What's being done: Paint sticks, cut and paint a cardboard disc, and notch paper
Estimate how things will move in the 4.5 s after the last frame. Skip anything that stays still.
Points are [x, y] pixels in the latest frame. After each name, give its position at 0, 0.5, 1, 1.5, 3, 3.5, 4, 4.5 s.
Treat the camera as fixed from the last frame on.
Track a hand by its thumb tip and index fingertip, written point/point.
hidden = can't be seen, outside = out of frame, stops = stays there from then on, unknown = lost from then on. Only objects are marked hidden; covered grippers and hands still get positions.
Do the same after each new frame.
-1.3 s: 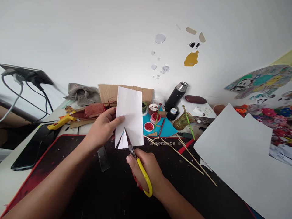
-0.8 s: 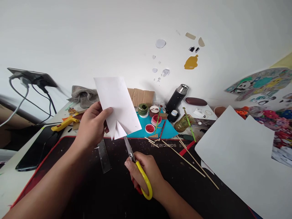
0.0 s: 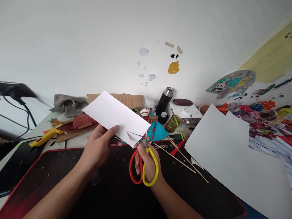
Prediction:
white rectangular paper sheet: [117, 118] [123, 121] [121, 119] [101, 110] [112, 117] [90, 109] [96, 111] [101, 114]
scissors with red and yellow handles: [144, 155] [144, 156] [143, 157] [144, 151] [144, 152] [135, 162] [134, 164] [133, 165]
small white paper triangle: [134, 139] [136, 146] [133, 146] [134, 146] [112, 178] stops
left hand: [122, 125]/[118, 124] [129, 130]/[124, 128] [126, 129]/[120, 126] [112, 121]/[105, 122] [114, 123]/[111, 123] [100, 115]/[97, 116] [103, 118]/[98, 117] [108, 120]/[103, 116]
right hand: [138, 143]/[135, 150] [137, 142]/[137, 152] [134, 144]/[136, 154] [136, 143]/[137, 152] [138, 143]/[134, 151] [134, 155]/[121, 154] [122, 163]/[121, 159] [121, 163]/[121, 161]

